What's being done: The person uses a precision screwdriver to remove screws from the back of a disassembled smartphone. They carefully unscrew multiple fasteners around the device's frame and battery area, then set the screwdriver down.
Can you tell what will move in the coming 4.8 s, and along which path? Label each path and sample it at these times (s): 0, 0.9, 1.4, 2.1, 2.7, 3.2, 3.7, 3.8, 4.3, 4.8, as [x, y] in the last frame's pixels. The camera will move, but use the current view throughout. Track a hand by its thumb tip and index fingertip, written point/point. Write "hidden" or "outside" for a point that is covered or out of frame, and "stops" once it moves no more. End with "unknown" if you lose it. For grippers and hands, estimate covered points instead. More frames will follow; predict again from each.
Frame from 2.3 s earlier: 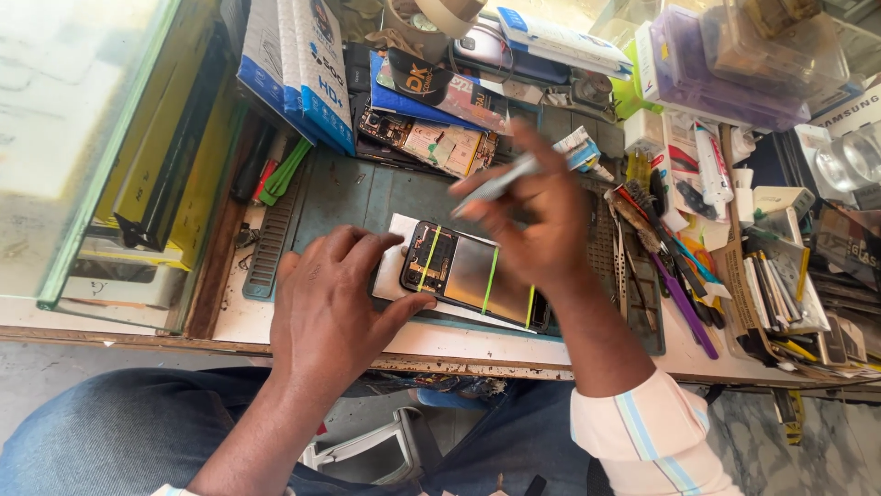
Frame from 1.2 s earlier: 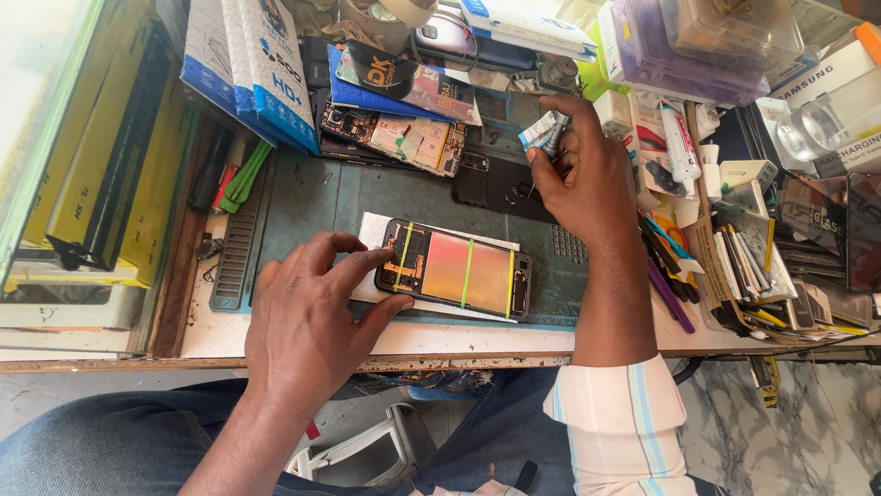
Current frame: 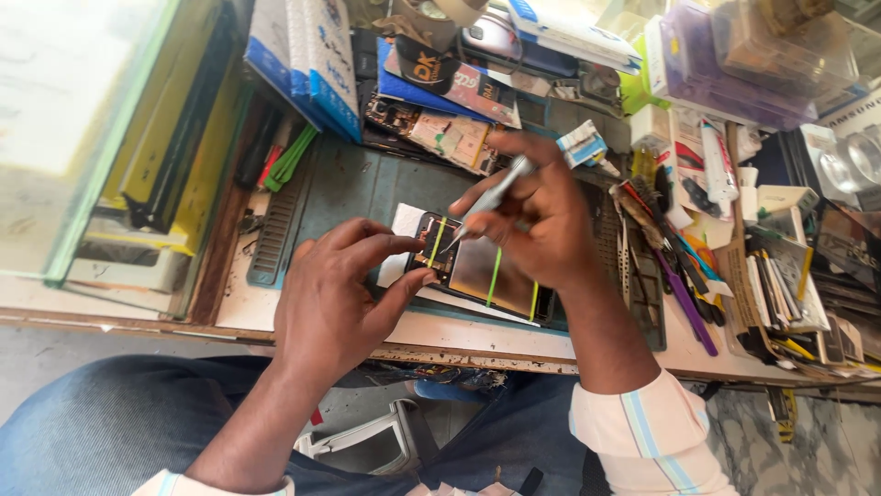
grey precision screwdriver: [493, 196] [465, 208] [465, 240] [463, 256] [465, 251] [467, 244] [479, 240] [475, 237] [627, 145] [655, 144]
left hand: [429, 278]/[415, 250] [412, 262]/[408, 255] [428, 302]/[412, 249] [427, 302]/[407, 253] [424, 299]/[408, 249] [425, 298]/[409, 248] [428, 297]/[412, 247] [426, 299]/[413, 248] [467, 322]/[476, 226] [458, 303]/[467, 210]
right hand: [475, 219]/[499, 138] [455, 232]/[474, 163] [450, 261]/[454, 198] [451, 279]/[442, 229] [451, 283]/[443, 219] [452, 278]/[447, 219] [460, 274]/[456, 221] [462, 271]/[455, 212] [617, 140]/[680, 94] [635, 137]/[704, 106]

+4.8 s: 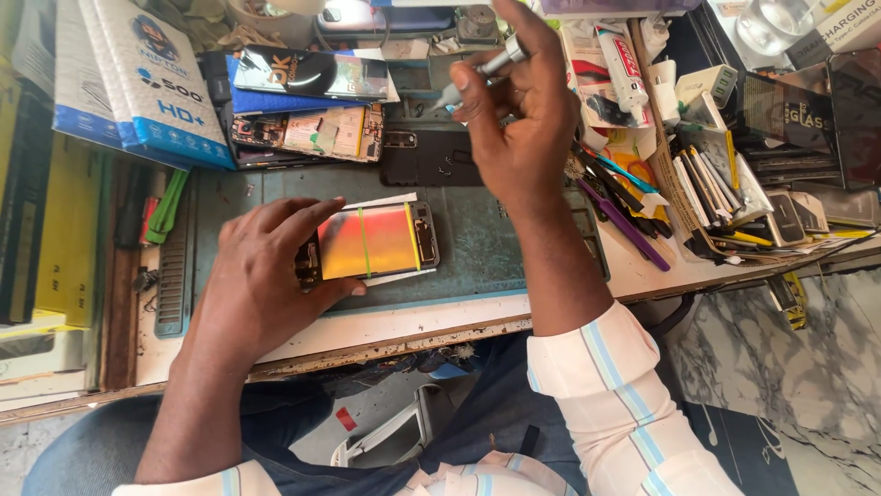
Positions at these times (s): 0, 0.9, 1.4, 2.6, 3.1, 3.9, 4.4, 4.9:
grey precision screwdriver: [478, 74] [443, 114] [394, 138] [357, 187] [343, 190] [332, 200] [333, 193] [404, 155]
opened smartphone banded to white card: [363, 241] [346, 248] [337, 249] [337, 248] [337, 250] [339, 250] stops
left hand: [361, 292]/[339, 199] [365, 303]/[317, 201] [332, 268]/[305, 207] [339, 283]/[329, 245] [322, 262]/[324, 253] [314, 254]/[320, 244] [322, 259]/[310, 216] [348, 285]/[311, 216]
right hand: [459, 74]/[503, 17] [426, 118]/[424, 63] [379, 132]/[383, 73] [348, 185]/[344, 132] [339, 190]/[343, 143] [338, 212]/[326, 160] [340, 204]/[325, 141] [391, 161]/[379, 113]

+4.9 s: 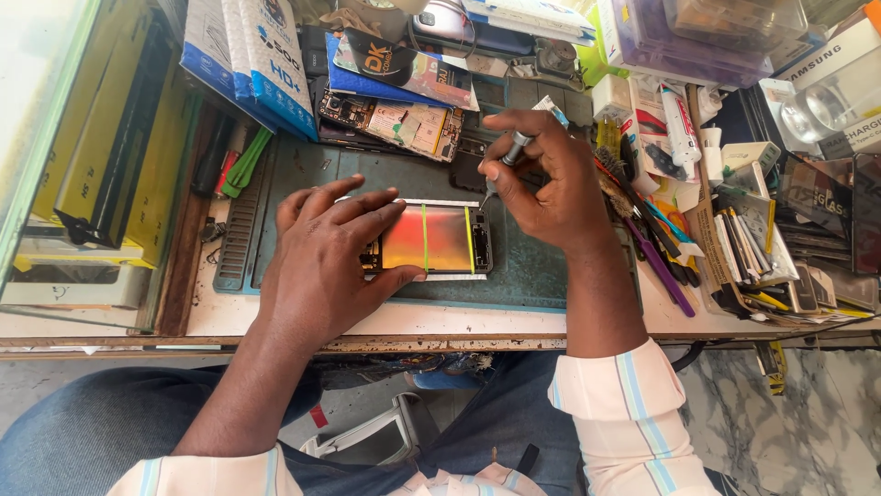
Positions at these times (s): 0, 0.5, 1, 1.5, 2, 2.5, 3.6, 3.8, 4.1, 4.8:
grey precision screwdriver: [505, 164] [497, 166] [507, 164] [501, 172] [507, 168] [507, 165] [537, 139] [563, 122] [550, 131] [494, 196]
right hand: [489, 167]/[494, 122] [478, 171]/[484, 130] [497, 179]/[484, 119] [498, 176]/[489, 116] [489, 186]/[490, 126] [482, 188]/[488, 119] [515, 140]/[541, 75] [545, 119]/[584, 56] [531, 130]/[554, 71] [483, 210]/[472, 154]

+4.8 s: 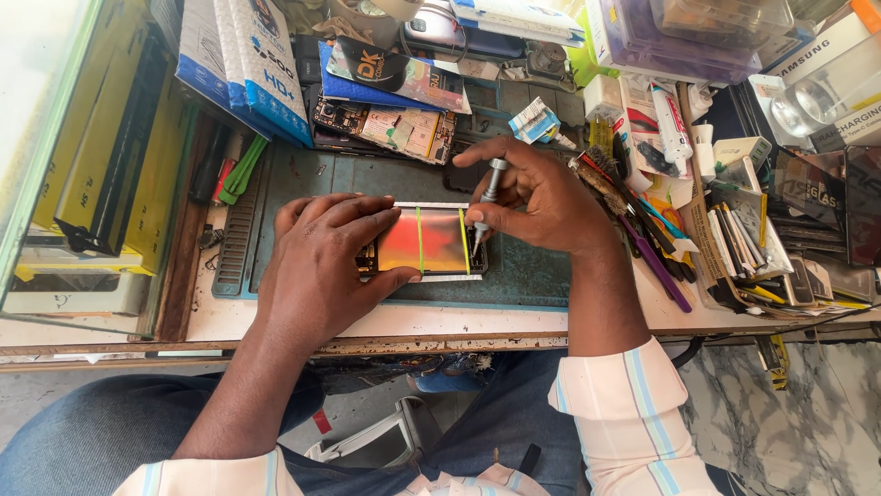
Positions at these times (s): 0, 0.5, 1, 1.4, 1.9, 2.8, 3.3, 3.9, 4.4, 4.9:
grey precision screwdriver: [487, 201] [509, 163] [508, 158] [504, 164] [498, 174] [494, 174] [514, 206] stops
right hand: [477, 216]/[464, 161] [485, 166]/[496, 104] [483, 156]/[503, 94] [480, 163]/[493, 104] [475, 177]/[479, 123] [463, 200]/[472, 132] [489, 222]/[501, 160] [507, 213]/[527, 160] [501, 213]/[528, 158] [500, 217]/[528, 156]

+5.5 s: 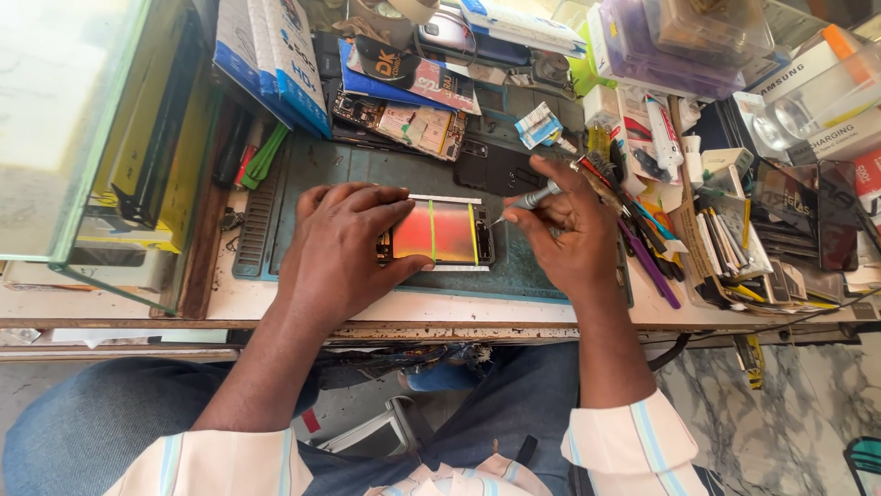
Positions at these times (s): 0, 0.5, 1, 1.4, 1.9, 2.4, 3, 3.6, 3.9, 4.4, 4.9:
grey precision screwdriver: [529, 200] [586, 143] [564, 150] [527, 199] [520, 200] [516, 203] stops
right hand: [512, 212]/[538, 153] [567, 141]/[625, 87] [544, 150]/[589, 99] [515, 208]/[527, 143] [509, 211]/[521, 149] [504, 213]/[514, 155] [509, 220]/[518, 157] [507, 225]/[518, 170] stops

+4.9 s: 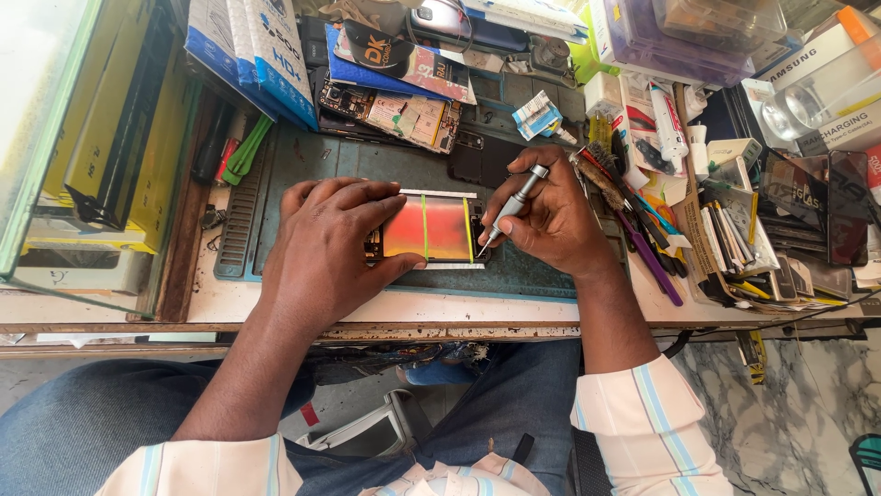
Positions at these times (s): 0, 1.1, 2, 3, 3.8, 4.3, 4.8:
grey precision screwdriver: [513, 207] [513, 207] [520, 206] [521, 208] [521, 241] stops
right hand: [504, 222]/[516, 163] [501, 222]/[515, 164] [510, 220]/[524, 162] [509, 225]/[522, 166] [506, 258]/[529, 194] [505, 248]/[525, 185] [508, 249]/[529, 187]

